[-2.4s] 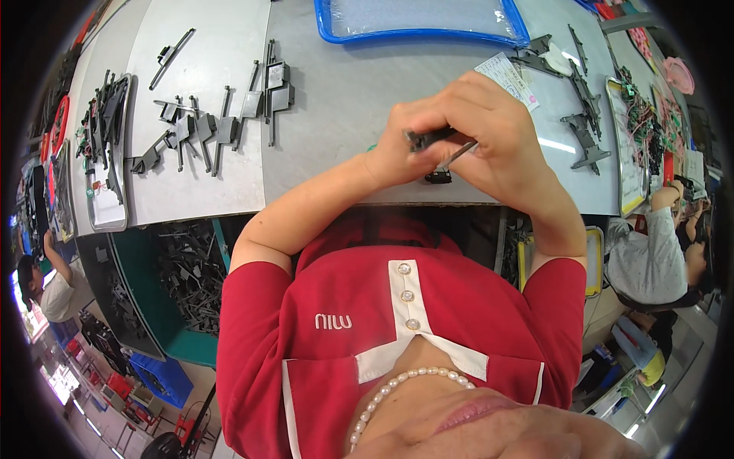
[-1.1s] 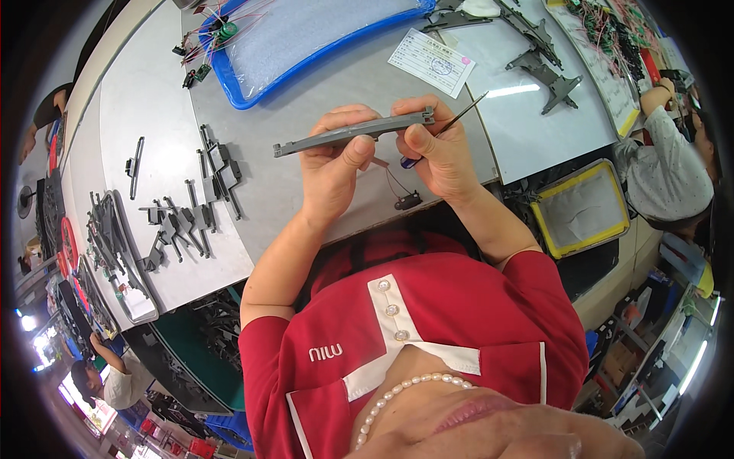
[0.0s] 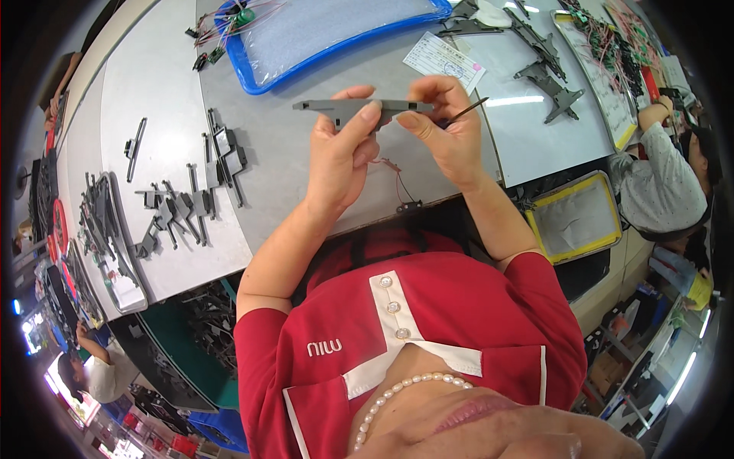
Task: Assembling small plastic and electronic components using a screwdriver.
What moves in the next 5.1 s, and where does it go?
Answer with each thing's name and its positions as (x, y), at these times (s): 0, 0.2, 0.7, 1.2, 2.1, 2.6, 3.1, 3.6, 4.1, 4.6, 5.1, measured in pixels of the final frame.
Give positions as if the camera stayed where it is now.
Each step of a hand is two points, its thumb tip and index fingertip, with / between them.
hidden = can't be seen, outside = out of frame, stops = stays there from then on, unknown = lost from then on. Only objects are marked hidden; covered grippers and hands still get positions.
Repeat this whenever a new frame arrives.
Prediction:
gray plastic wing-shaped assembly with dangling wires: (361, 110) (367, 107) (380, 109) (396, 79) (399, 81) (404, 80) (404, 74) (408, 99) (416, 106) stops
blue-handled screwdriver: (452, 119) (457, 125) (463, 112) (476, 122) (450, 125) (450, 137) (452, 129) (450, 127) stops
left hand: (369, 107)/(370, 92) (362, 101)/(370, 93) (362, 100)/(390, 97) (385, 110)/(386, 97) (389, 107)/(395, 98) (385, 107)/(381, 100) (379, 103)/(381, 106) (373, 100)/(380, 108) (386, 110)/(391, 114) stops
right hand: (404, 115)/(411, 90) (407, 119)/(412, 93) (417, 112)/(417, 82) (433, 97)/(436, 83) (434, 90)/(420, 92) (436, 97)/(421, 104) (441, 89)/(426, 96) (425, 103)/(406, 105) (418, 112)/(409, 104) (421, 111)/(411, 105) (414, 109)/(405, 102)

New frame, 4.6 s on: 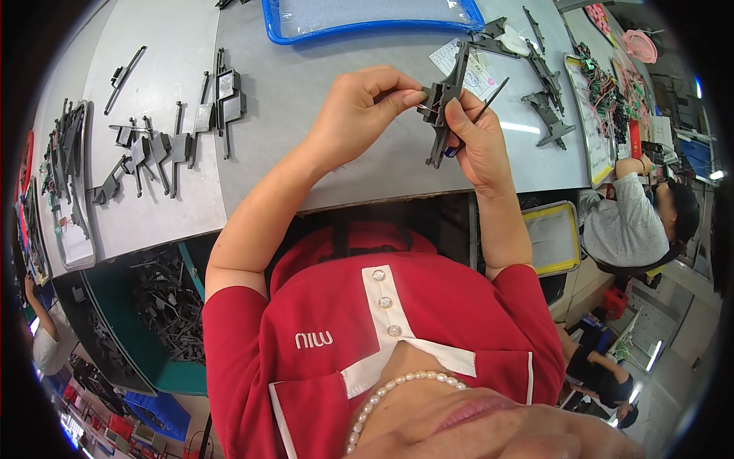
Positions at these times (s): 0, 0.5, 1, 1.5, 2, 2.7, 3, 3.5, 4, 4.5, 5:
gray plastic wing-shaped assembly with dangling wires: (446, 100) (446, 95) (398, 70) (418, 76) (411, 78) (409, 118) (411, 136) (373, 112) stops
blue-handled screwdriver: (474, 122) (474, 120) (487, 124) (494, 116) (476, 115) (482, 142) (493, 143) (508, 67) (504, 65) (499, 60) (499, 62)
left hand: (416, 96)/(417, 94) (418, 95)/(417, 95) (373, 52)/(379, 39) (379, 71)/(382, 54) (367, 64)/(391, 36) (365, 108)/(387, 93) (372, 135)/(381, 134) (329, 106)/(338, 115) (335, 110)/(343, 118) stops
right hand: (450, 103)/(438, 96) (445, 99)/(434, 91) (440, 109)/(450, 92) (479, 99)/(477, 84) (480, 94)/(473, 84) (472, 121)/(461, 111) (469, 124)/(459, 118) (494, 61)/(492, 63) (486, 64)/(488, 64) (478, 61)/(483, 59) (485, 64)/(488, 65)

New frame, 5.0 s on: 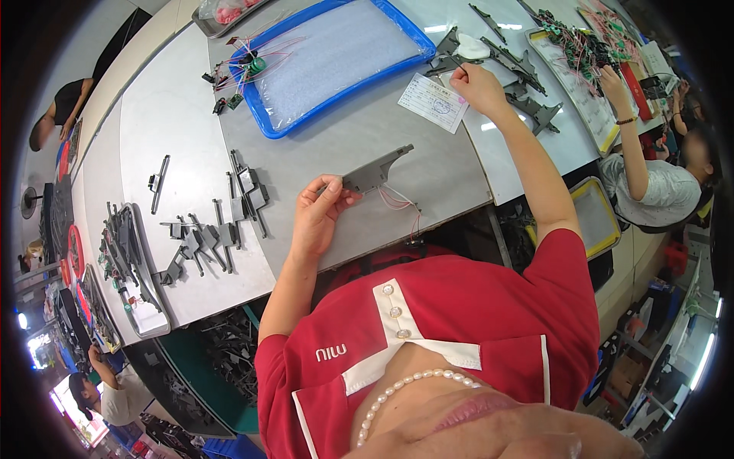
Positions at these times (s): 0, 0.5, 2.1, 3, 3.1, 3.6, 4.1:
white printed paper slip: (434, 102) (433, 103) outside outside outside outside hidden
left hand: (335, 181)/(343, 184) (339, 184)/(346, 186) (340, 210)/(340, 207) (341, 210)/(343, 207) (342, 210)/(343, 207) (341, 209)/(342, 206) (341, 198)/(343, 194)
right hand: (455, 82)/(459, 81) (448, 84)/(454, 77) outside outside outside outside outside

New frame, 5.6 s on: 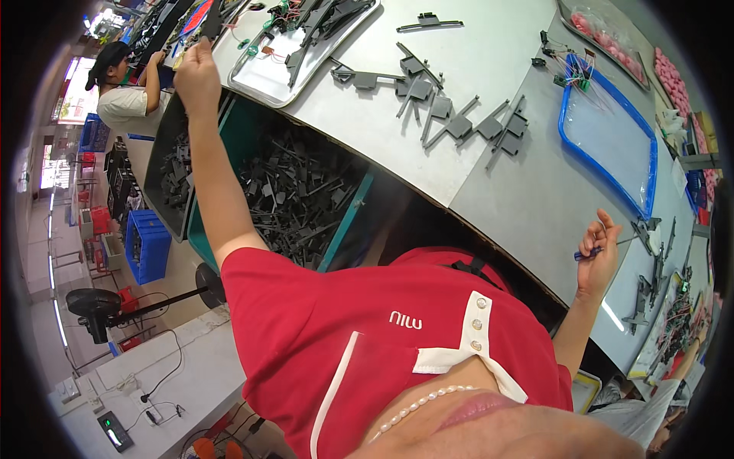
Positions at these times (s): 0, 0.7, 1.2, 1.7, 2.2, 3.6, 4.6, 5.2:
gray plastic wing-shaped assembly with dangling wires: (211, 23) (346, 5) (348, 10) stops
blue-handled screwdriver: (602, 248) (584, 256) (586, 254) (629, 128) (621, 83) (613, 186) (640, 265) (642, 265)
thin gray plastic rod with center block: (429, 22) (429, 22) (477, 35) (576, 173) (573, 170) (581, 181) (591, 126) (675, 256)
green circuit board with red-white wire harness: hidden hidden hidden (588, 81) (582, 82) (586, 260) (586, 253) (579, 259)
left hand: (208, 40)/(206, 49) (365, 24)/(358, 17) (493, 49)/(479, 35) (582, 180)/(578, 174) (578, 179)/(575, 175) (586, 190)/(583, 175) (595, 124)/(596, 107) (662, 247)/(672, 242)
right hand: (619, 226)/(600, 211) (601, 235)/(583, 225) (587, 235)/(576, 230) (614, 107)/(607, 107) (616, 83)/(616, 85) (598, 181)/(599, 175) (623, 245)/(623, 239) (624, 246)/(622, 247)

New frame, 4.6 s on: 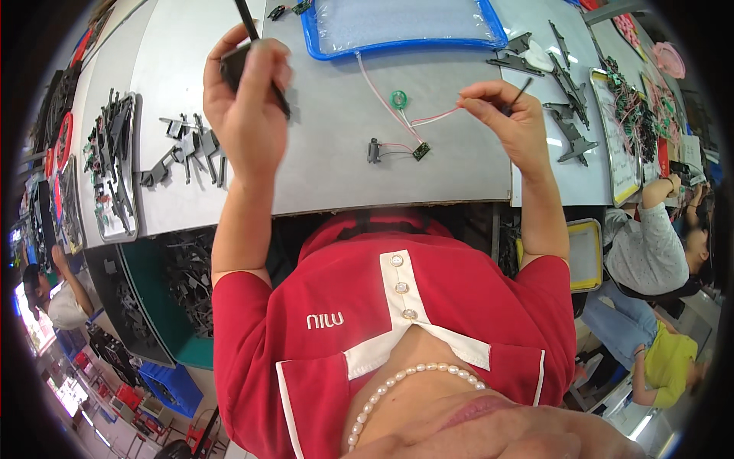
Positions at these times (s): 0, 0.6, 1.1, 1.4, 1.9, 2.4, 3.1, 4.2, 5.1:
blue-handled screwdriver: (513, 103) (518, 100) (547, 117) (544, 110) (532, 109) (530, 111) (527, 111) (535, 142) (535, 117)
thin gray plastic rod with center block: (247, 63) (452, 80) (475, 115) (466, 119) (459, 118) (466, 106) (466, 108) (467, 108) (460, 112)
green circuit board with red-white wire harness: (420, 149) (420, 159) (421, 167) (417, 167) (413, 174) (407, 180) (406, 180) (416, 174) (402, 171)
left hand: (244, 59)/(246, 35) (443, 81)/(478, 52) (484, 93)/(498, 94) (480, 97)/(491, 105) (485, 111)/(488, 110) (487, 108)/(490, 110) (488, 111)/(490, 114) (484, 118)/(492, 110) (471, 120)/(469, 121)
right hand: (468, 100)/(465, 93) (472, 98)/(475, 100) (512, 100)/(514, 99) (510, 94)/(513, 94) (498, 96)/(499, 96) (500, 98)/(497, 96) (496, 103)/(494, 99) (511, 125)/(497, 100) (510, 103)/(508, 95)

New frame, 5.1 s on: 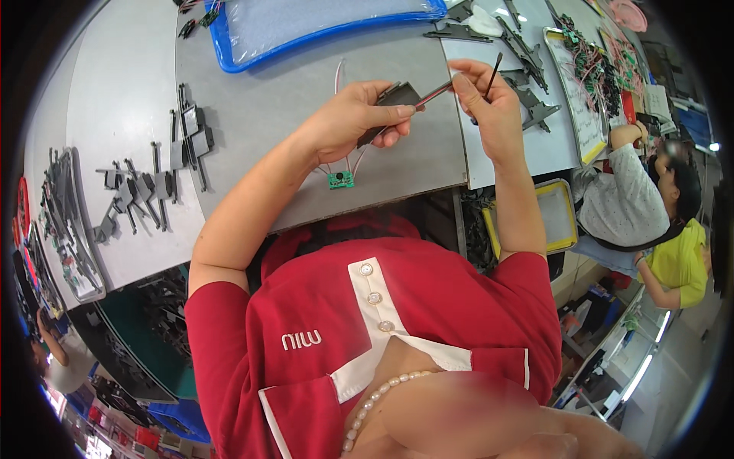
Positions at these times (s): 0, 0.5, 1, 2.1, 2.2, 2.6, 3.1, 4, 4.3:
blue-handled screwdriver: (486, 93) (450, 136) (454, 130) (431, 110) (432, 110) (430, 107) (427, 104) (429, 84) (437, 102)
thin gray plastic rod with center block: (398, 101) (390, 103) (386, 102) (381, 98) (380, 97) (378, 94) (380, 94) (367, 70) (389, 55)
green circuit board with red-white wire harness: (341, 179) (339, 186) (336, 184) (341, 180) (341, 180) (340, 177) (342, 176) (355, 147) (383, 142)
left hand: (412, 108)/(410, 108) (405, 109)/(406, 115) (404, 112)/(401, 115) (394, 108)/(388, 113) (394, 108)/(388, 112) (390, 105)/(384, 109) (391, 105)/(384, 110) (376, 74)/(390, 55) (400, 60)/(426, 34)
right hand: (456, 81)/(453, 72) (443, 114)/(424, 105) (434, 111)/(423, 103) (446, 117)/(418, 99) (446, 117)/(418, 100) (445, 116)/(418, 98) (441, 112)/(414, 94) (434, 95)/(429, 85) (420, 111)/(406, 96)

